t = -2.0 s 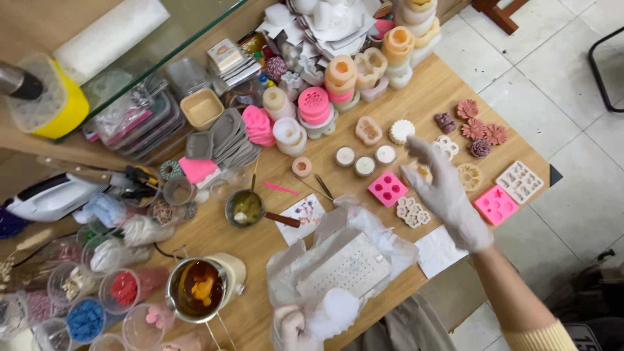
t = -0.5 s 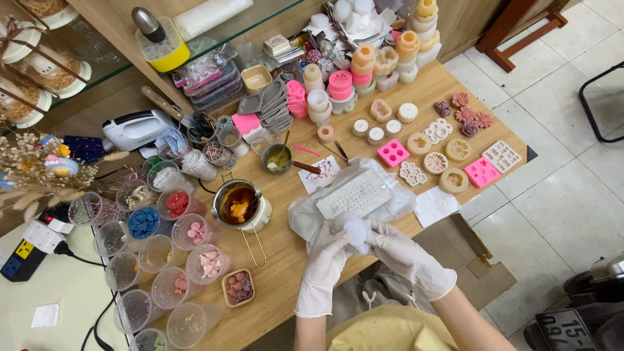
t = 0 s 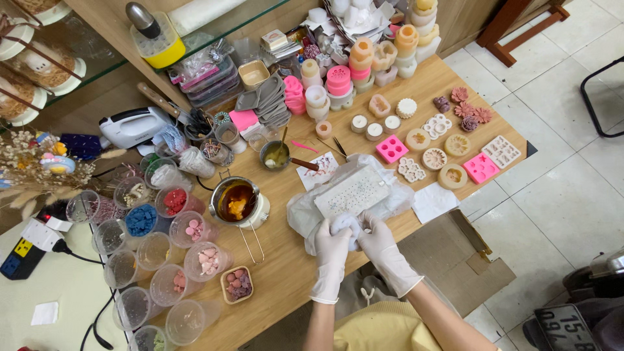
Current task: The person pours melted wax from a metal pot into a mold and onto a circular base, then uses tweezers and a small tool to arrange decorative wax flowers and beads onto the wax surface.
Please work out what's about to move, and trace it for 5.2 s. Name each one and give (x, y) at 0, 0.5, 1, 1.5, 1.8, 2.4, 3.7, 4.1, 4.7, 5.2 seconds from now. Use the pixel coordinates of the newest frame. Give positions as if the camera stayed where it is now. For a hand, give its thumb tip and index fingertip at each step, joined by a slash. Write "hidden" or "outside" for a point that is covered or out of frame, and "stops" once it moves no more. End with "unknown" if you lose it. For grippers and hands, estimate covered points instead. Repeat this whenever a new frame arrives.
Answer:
round translucent white silicone mold: (345, 228) (353, 219) (359, 220) (349, 210) (346, 201) stops
small metal pot with wooden handle: (275, 155) (275, 155) (275, 155) (275, 155) (275, 155) (275, 155) (276, 161) (274, 154) (329, 193) (322, 213)
thin gold stirring spoon: (283, 140) (283, 140) (283, 140) (283, 140) (283, 140) (283, 140) (283, 140) (283, 140) (348, 184) (354, 204)
left hand: (348, 229)/(343, 222) (347, 219)/(340, 214) (346, 222)/(344, 219) (345, 213)/(338, 206) (341, 208)/(333, 202) (433, 262)/(406, 245) (310, 160)/(311, 164) (295, 171)/(296, 178) (332, 229)/(339, 243) (329, 248)/(343, 265)
right hand: (354, 230)/(355, 227) (355, 219)/(363, 215) (372, 213)/(368, 211) (361, 227)/(360, 193) (347, 215)/(352, 185) (407, 156)/(396, 147) (515, 158)/(499, 157) (448, 161)/(433, 159) (354, 178)/(349, 169) (367, 214)/(365, 210)

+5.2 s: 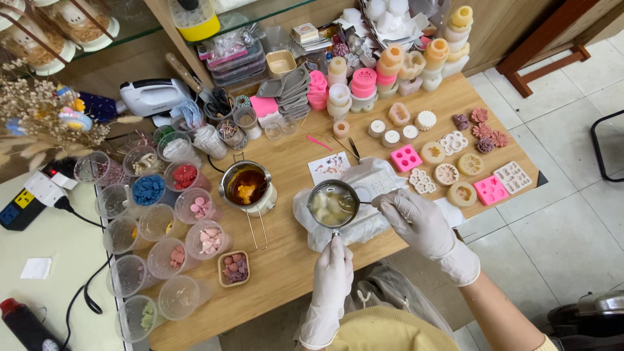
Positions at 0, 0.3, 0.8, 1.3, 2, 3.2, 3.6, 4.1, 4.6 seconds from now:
thin gold stirring spoon: (361, 203) (356, 216) (361, 203) (345, 199) (344, 197) (357, 205) (353, 207) (347, 194) (350, 202)
right hand: (382, 209)/(381, 204) (377, 216)/(374, 213) (378, 198)/(373, 198) (363, 199)/(359, 198) (365, 192)/(360, 193) (373, 190)/(371, 196) (372, 191)/(369, 198) (370, 187)/(367, 193) (364, 196)/(361, 201)

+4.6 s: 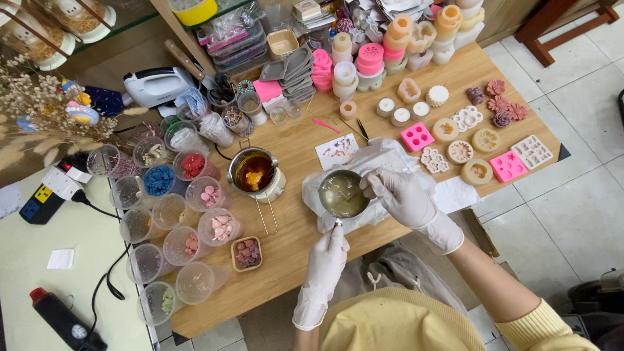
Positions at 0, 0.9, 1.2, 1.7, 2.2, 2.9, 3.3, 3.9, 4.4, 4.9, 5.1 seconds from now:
small metal pot with wooden handle: (344, 194) (344, 200) (344, 200) (345, 200) (352, 204) (351, 203) (348, 200) (346, 199) (341, 178) (341, 168) (341, 168)
thin gold stirring spoon: (357, 185) (355, 187) (358, 187) (353, 188) (366, 196) (364, 193) (357, 189) (361, 194) (360, 160) (357, 155) (360, 154)
left hand: (338, 229)/(345, 248) (336, 234)/(344, 254) (337, 234)/(343, 254) (337, 234)/(343, 256) (343, 238)/(348, 257) (342, 236)/(347, 257) (340, 237)/(345, 257) (339, 234)/(345, 255) (333, 210)/(339, 230) (332, 199)/(335, 216) (333, 198)/(335, 212)
right hand: (369, 179)/(366, 184) (365, 176)/(365, 181) (367, 176)/(365, 183) (369, 182)/(367, 186) (373, 184)/(370, 190) (378, 184)/(377, 191) (381, 177)/(377, 185) (375, 176)/(369, 183) (384, 142)/(373, 151) (380, 136)/(371, 146) (380, 137)/(372, 147)

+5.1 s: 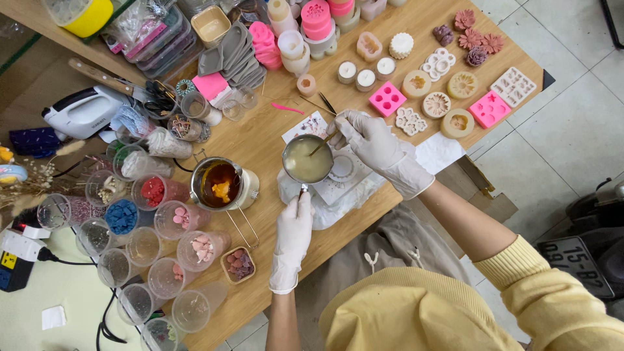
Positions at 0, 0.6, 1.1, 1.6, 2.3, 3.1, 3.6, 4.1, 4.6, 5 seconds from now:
small metal pot with wooden handle: (307, 160) (309, 159) (309, 158) (308, 157) (310, 159) (312, 158) (314, 157) (317, 155) (322, 161) (321, 164)
thin gold stirring spoon: (321, 145) (327, 144) (331, 142) (331, 143) (334, 148) (340, 148) (344, 148) (371, 139) (426, 126) (426, 126)
left hand: (305, 195)/(312, 207) (307, 197)/(311, 207) (307, 196)/(309, 207) (306, 196)/(308, 208) (308, 197)/(309, 210) (308, 197)/(309, 208) (308, 195)/(312, 209) (303, 193)/(308, 215) (299, 196)/(302, 220) (297, 201)/(302, 223)
right hand: (338, 122)/(333, 133) (339, 123)/(334, 132) (339, 124)/(335, 135) (339, 124)/(334, 135) (340, 127)/(336, 138) (341, 127)/(335, 136) (342, 124)/(338, 135) (345, 113)/(339, 111) (389, 110)/(373, 113) (412, 131)/(398, 131)

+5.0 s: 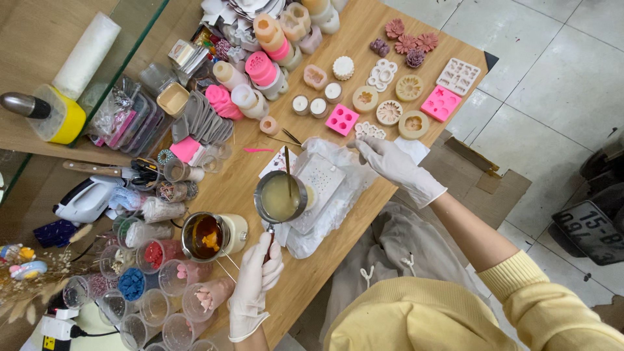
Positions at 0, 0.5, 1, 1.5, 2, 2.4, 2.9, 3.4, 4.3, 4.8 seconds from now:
small metal pot with wooden handle: (281, 197) (281, 197) (280, 195) (291, 189) (291, 180) (300, 177) (299, 177) (291, 181) (253, 188) (275, 195)
white paper tissue: (413, 150) (401, 161) (407, 169) (327, 164) (298, 196) (326, 188) (336, 179) (329, 181) (320, 195) (271, 199)
left hand: (265, 236)/(273, 256) (264, 238)/(272, 260) (262, 235)/(270, 257) (275, 228)/(279, 254) (284, 220)/(291, 243) (293, 215)/(302, 236) (296, 216)/(305, 236) (299, 217)/(311, 233) (251, 226)/(261, 254) (269, 232)/(276, 262)
right hand: (359, 146)/(351, 147) (410, 151)/(437, 140) (424, 156)/(423, 159) (341, 163)/(328, 156) (327, 173)/(311, 166) (342, 176)/(333, 173) (347, 183)/(336, 179) (337, 194)/(325, 185) (343, 191)/(327, 186) (308, 180)/(288, 176)

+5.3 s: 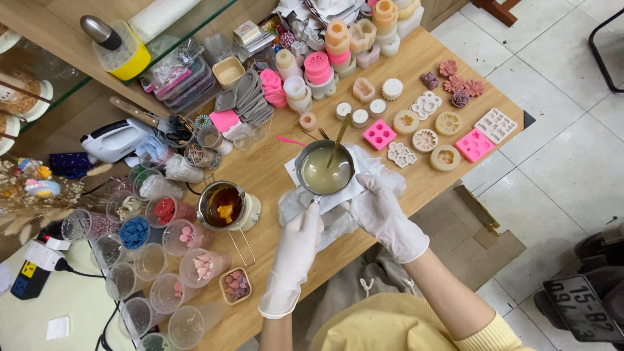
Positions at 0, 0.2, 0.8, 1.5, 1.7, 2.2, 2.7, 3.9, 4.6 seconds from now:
small metal pot with wooden handle: (325, 168) (316, 157) (266, 161) (258, 162) (257, 163) (250, 153) stops
white paper tissue: (333, 195) (356, 189) (441, 209) (420, 205) (421, 197) (415, 186) (413, 186) (389, 185) (389, 185)
left hand: (313, 207)/(320, 230) (306, 191)/(312, 214) (258, 185)/(273, 202) (254, 181)/(267, 196) (254, 182)/(268, 195) (253, 176)/(255, 178) (267, 184)/(258, 184) (295, 253)/(283, 243) (287, 250)/(273, 240)
right hand: (361, 177)/(349, 174) (389, 184)/(370, 175) (467, 214)/(457, 208) (430, 198)/(433, 192) (431, 189)/(436, 184) (417, 188)/(441, 169) (420, 199)/(423, 178) (315, 214)/(315, 172) (317, 207)/(316, 172)

